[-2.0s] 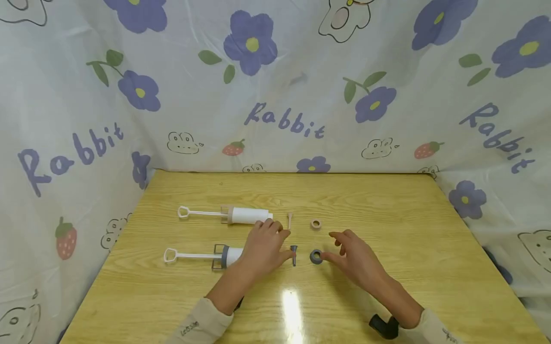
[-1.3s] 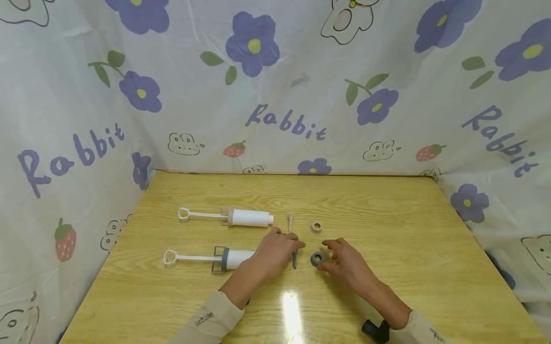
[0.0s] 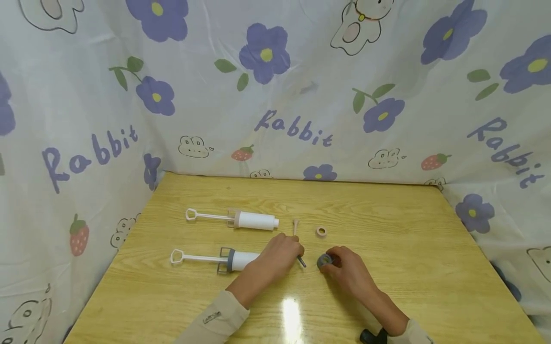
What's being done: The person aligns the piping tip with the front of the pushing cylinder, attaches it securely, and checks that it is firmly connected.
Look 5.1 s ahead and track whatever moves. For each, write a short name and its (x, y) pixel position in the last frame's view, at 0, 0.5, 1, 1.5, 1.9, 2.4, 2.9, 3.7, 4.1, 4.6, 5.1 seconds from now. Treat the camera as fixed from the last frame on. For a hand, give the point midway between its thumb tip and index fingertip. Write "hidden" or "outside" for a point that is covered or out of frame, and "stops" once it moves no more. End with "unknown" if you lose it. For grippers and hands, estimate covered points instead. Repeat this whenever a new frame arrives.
gray piping tip: (300, 260) (295, 256) (294, 253) (293, 251) (290, 250) (285, 250) (281, 249) (279, 249) (280, 249) (282, 249) (286, 250)
gray coupler ring: (324, 261) (325, 255) (325, 254) (324, 254) (321, 254) (317, 254) (316, 253) (312, 251) stops
left hand: (290, 255) (284, 252) (284, 251) (281, 249) (278, 248) (273, 248) (270, 249) (266, 249) (267, 249) (269, 250) (274, 251)
right hand: (315, 260) (316, 254) (316, 254) (313, 253) (311, 253) (307, 253) (306, 251) (302, 250) stops

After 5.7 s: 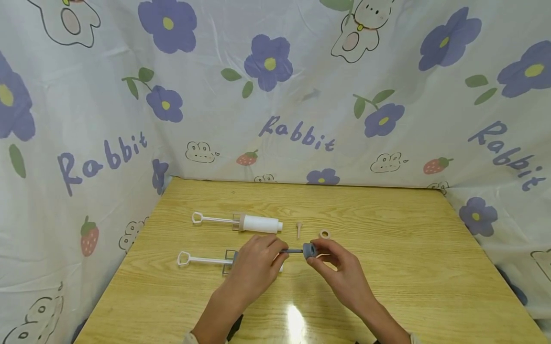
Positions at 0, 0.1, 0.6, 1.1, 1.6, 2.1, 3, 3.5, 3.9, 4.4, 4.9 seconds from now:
gray piping tip: (293, 251) (293, 251) (294, 252) (295, 252) (295, 252) (310, 252) (313, 255) stops
left hand: (281, 253) (282, 253) (285, 253) (288, 253) (289, 253) (288, 252) (292, 252) (290, 250) (289, 251) (292, 255) (295, 254)

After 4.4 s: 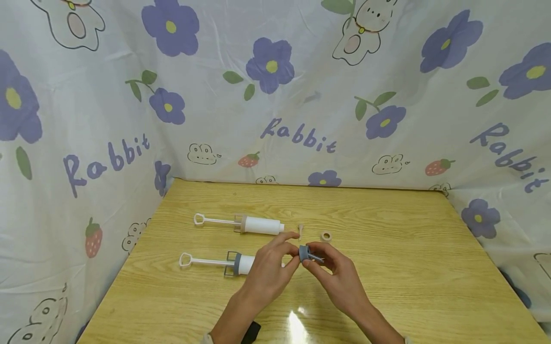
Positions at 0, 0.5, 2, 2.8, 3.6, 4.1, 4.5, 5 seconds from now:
gray piping tip: (315, 257) (316, 257) (322, 257) (326, 257) stops
gray coupler ring: (305, 252) (305, 252) (310, 252) (316, 253) stops
left hand: (293, 256) (297, 256) (298, 256) (290, 249) (266, 246) (257, 249) (251, 251) (246, 256)
right hand: (295, 251) (295, 251) (300, 251) (307, 251) stops

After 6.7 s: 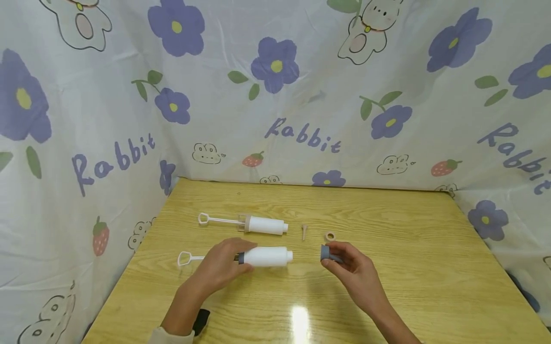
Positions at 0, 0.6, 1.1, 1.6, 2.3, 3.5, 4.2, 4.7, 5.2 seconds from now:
white piping syringe with gray collar: (251, 257) (252, 254) (252, 252) (254, 251) (254, 250) (260, 250) (264, 250) stops
left hand: (248, 255) (249, 252) (250, 251) (252, 251) (254, 249) (259, 249) (262, 250) unknown

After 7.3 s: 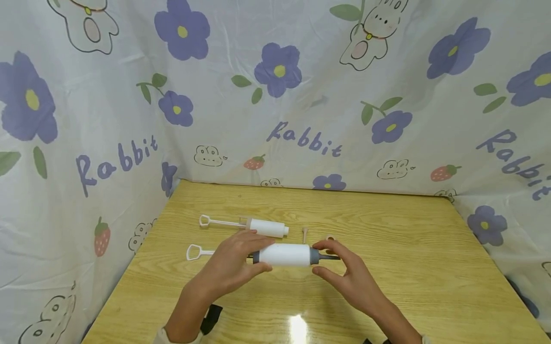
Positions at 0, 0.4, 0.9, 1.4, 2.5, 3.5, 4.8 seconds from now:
gray piping tip: (327, 257) (332, 260) (330, 258) (329, 258) (331, 260) (333, 261) (287, 269)
gray coupler ring: (314, 256) (316, 257) (317, 257) (315, 257) (318, 258) (320, 258) (276, 268)
white piping syringe with gray collar: (267, 255) (269, 256) (269, 256) (268, 256) (270, 257) (273, 258) (241, 267)
left hand: (266, 253) (268, 254) (268, 255) (267, 255) (268, 256) (271, 255) (235, 265)

